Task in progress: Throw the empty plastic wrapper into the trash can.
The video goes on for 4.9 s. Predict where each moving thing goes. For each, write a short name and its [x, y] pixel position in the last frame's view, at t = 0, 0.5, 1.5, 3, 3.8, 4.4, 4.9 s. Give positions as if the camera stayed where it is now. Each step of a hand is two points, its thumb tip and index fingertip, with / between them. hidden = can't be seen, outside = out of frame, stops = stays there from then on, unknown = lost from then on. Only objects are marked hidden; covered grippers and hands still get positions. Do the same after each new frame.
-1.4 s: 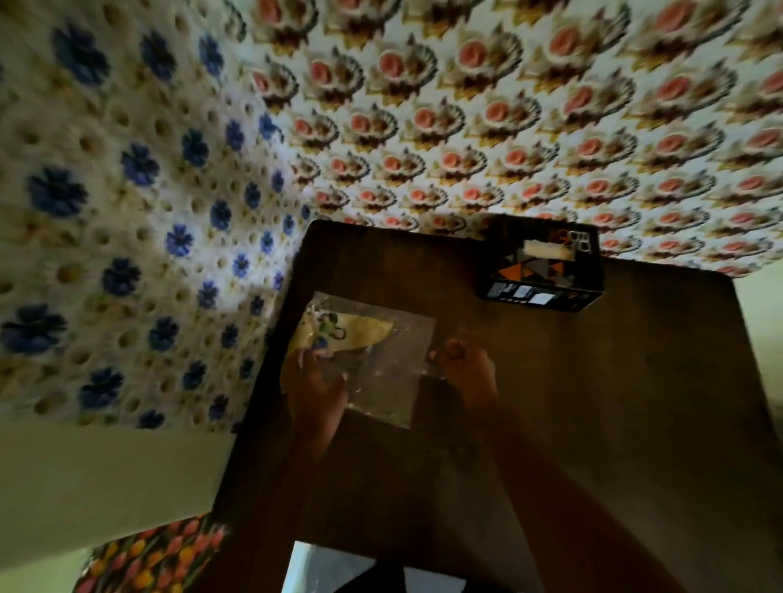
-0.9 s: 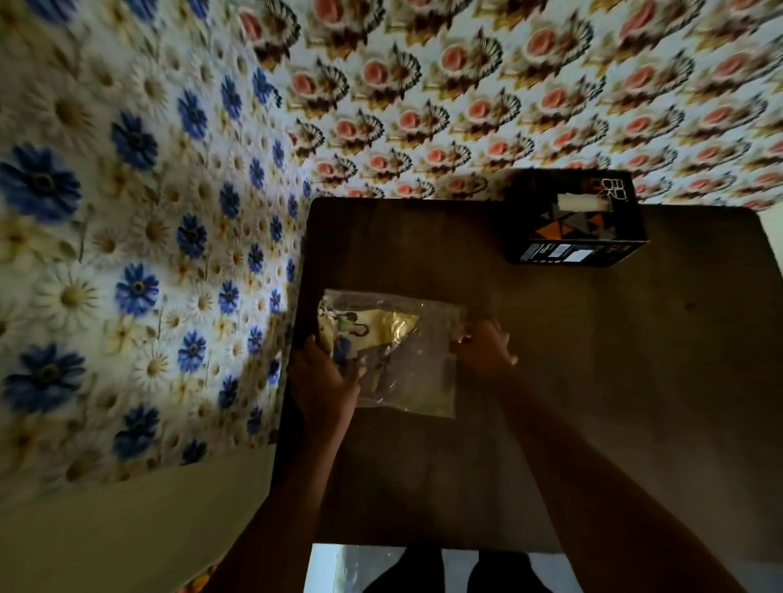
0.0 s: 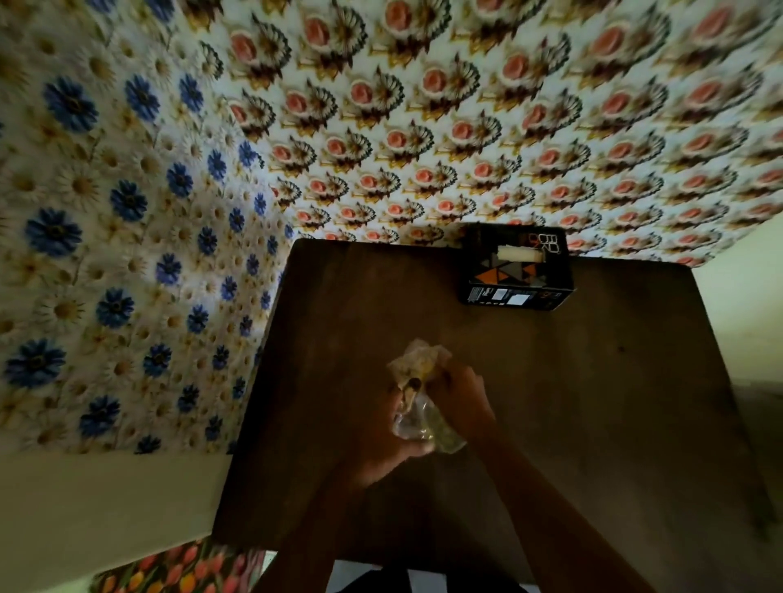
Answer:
clear and yellow plastic wrapper: [423, 394] [457, 379] [497, 398] outside outside [676, 407] [677, 410]
left hand: [432, 443]/[416, 388] [452, 395]/[421, 357] [489, 421]/[484, 403] outside outside/[772, 412] [656, 415]/[645, 412] [644, 413]/[651, 414]
right hand: [434, 374]/[427, 368] [476, 384]/[474, 379] [504, 408]/[507, 390] outside outside [679, 408]/[675, 402] [678, 409]/[679, 402]

